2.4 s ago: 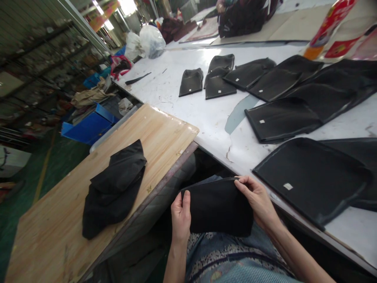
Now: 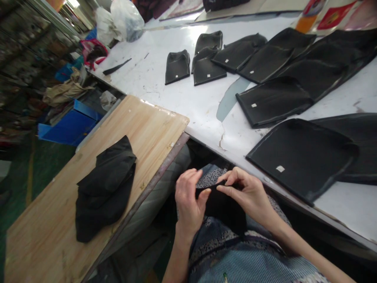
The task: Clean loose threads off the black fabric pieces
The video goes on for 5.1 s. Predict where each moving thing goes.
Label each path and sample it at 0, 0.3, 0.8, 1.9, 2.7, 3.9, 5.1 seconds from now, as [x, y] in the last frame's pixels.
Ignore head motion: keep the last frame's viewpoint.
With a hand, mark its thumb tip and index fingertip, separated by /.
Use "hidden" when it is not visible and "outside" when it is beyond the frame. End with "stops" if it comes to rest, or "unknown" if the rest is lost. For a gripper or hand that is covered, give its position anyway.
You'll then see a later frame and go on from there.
black fabric piece: [223, 208] [227, 202] [219, 201] [224, 205] [227, 208] [228, 203] [226, 205]
left hand: [207, 187]/[204, 175] [211, 192]/[206, 201] [214, 185]/[213, 194] [219, 186]/[218, 190] [224, 189]/[222, 194] [220, 187]/[220, 192] [227, 189]/[223, 192]
right hand: [219, 185]/[230, 188] [229, 185]/[243, 189] [216, 189]/[224, 190] [222, 187]/[225, 186] [224, 188]/[224, 182] [227, 211]/[226, 191] [229, 189]/[233, 189]

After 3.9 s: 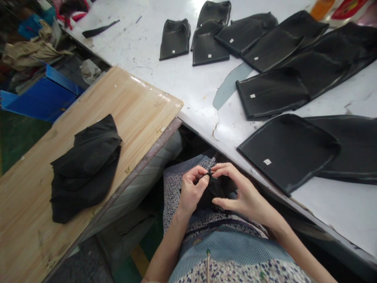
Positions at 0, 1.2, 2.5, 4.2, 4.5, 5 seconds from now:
left hand: [208, 175]/[208, 180] [215, 178]/[211, 180] unknown
right hand: [213, 198]/[214, 179] [217, 178]/[221, 178] unknown

